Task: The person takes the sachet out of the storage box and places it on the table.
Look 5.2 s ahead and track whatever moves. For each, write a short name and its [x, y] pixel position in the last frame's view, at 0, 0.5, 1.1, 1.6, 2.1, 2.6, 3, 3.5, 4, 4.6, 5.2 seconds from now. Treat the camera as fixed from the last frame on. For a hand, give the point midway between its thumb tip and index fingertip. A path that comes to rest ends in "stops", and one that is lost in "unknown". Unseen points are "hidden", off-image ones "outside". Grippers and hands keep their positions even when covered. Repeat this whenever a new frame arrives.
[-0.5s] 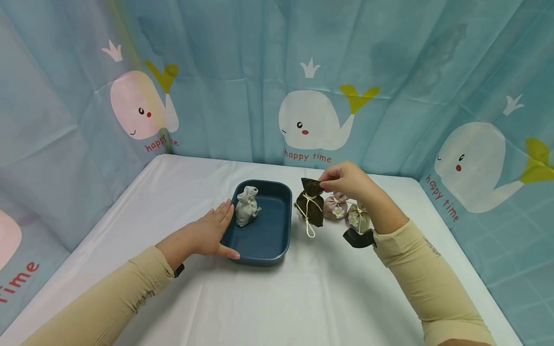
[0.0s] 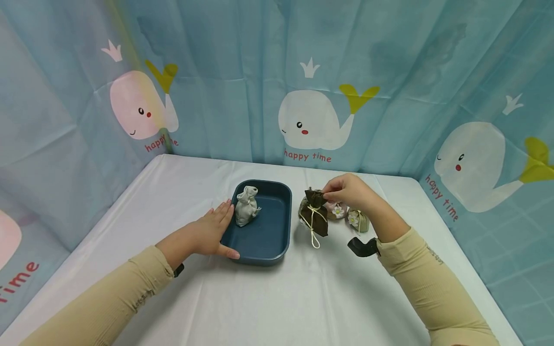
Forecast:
dark brown sachet: [316, 215] [316, 227] [317, 230] [313, 237] stops
right hand: [318, 198] [320, 210] [322, 215] [319, 217] [318, 215] [316, 206] [303, 191] [274, 186] [251, 186] [246, 187] [243, 189]

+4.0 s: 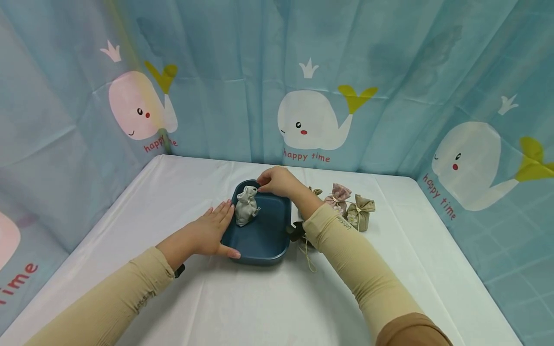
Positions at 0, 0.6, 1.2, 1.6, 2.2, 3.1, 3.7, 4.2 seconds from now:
light gray sachet: [246, 207] [246, 207] [246, 207] [247, 206] [250, 204] [275, 193] [312, 188] [337, 200]
right hand: [251, 186] [246, 187] [243, 189] [244, 196] [247, 193] [277, 179] [317, 176] [344, 188]

